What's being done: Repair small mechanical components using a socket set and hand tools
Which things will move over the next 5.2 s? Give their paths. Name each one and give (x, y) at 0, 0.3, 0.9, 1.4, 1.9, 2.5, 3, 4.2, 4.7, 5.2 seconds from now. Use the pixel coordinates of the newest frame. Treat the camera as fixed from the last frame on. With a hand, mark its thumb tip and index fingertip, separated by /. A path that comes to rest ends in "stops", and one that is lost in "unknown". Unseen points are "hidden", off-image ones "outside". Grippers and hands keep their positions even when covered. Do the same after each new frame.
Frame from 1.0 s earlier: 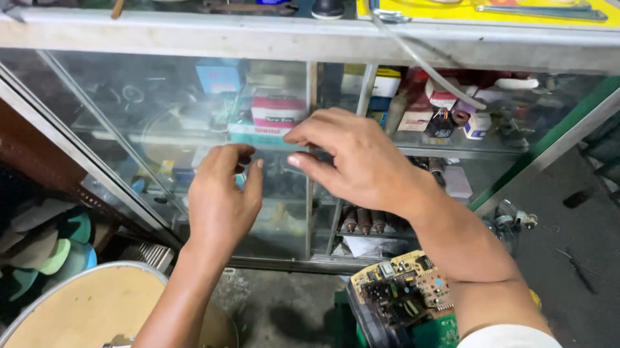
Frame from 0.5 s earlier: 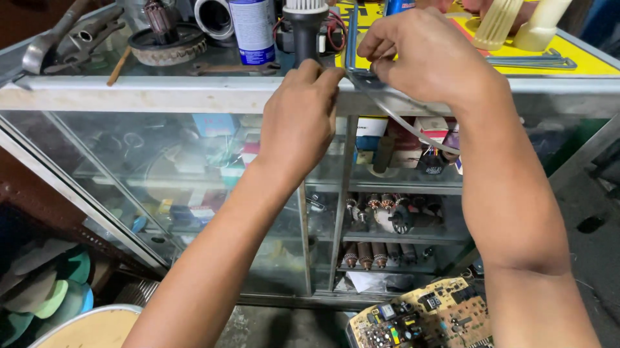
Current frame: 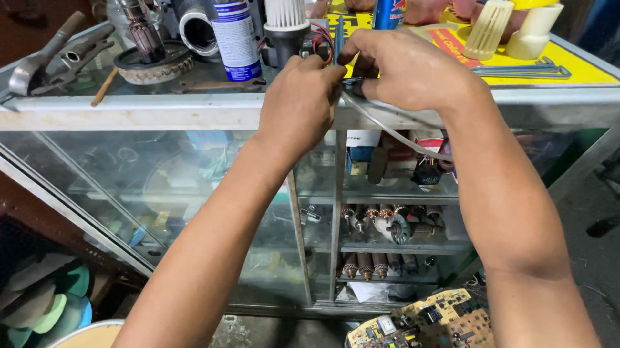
long L-shaped steel hex key: (341, 46) (345, 43) (368, 42) (369, 13) (362, 1) (362, 17) (413, 51) (164, 326) outside outside
left hand: (333, 86)/(339, 79) (329, 77)/(341, 65) (341, 84)/(339, 78) (348, 83)/(340, 78) (338, 86)/(335, 74) (344, 87)/(330, 68) (338, 131)/(323, 119) outside outside outside
right hand: (369, 86)/(352, 66) (376, 75)/(357, 48) (390, 46)/(362, 49) outside outside outside outside (302, 283)/(278, 280) outside outside

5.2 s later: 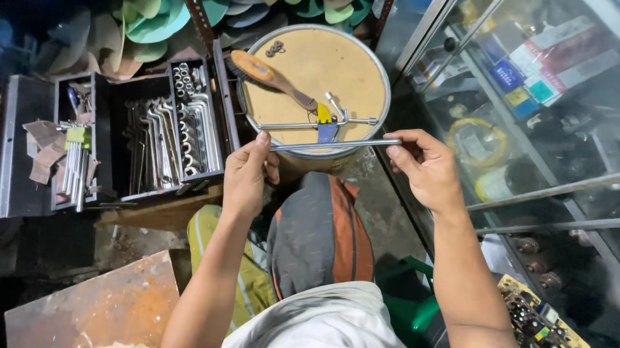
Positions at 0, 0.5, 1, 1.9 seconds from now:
long L-shaped steel hex key: (334, 145) (344, 134) (364, 124) (355, 148)
yellow and blue hex key holders with key: (325, 125) (325, 125) (328, 115) (297, 136)
left hand: (263, 134)/(274, 163) (291, 115)/(309, 135) (327, 123)/(316, 115) (298, 143)/(294, 139)
right hand: (392, 148)/(390, 137) (397, 142)/(389, 141) (409, 135)/(404, 134) (391, 157)/(379, 158)

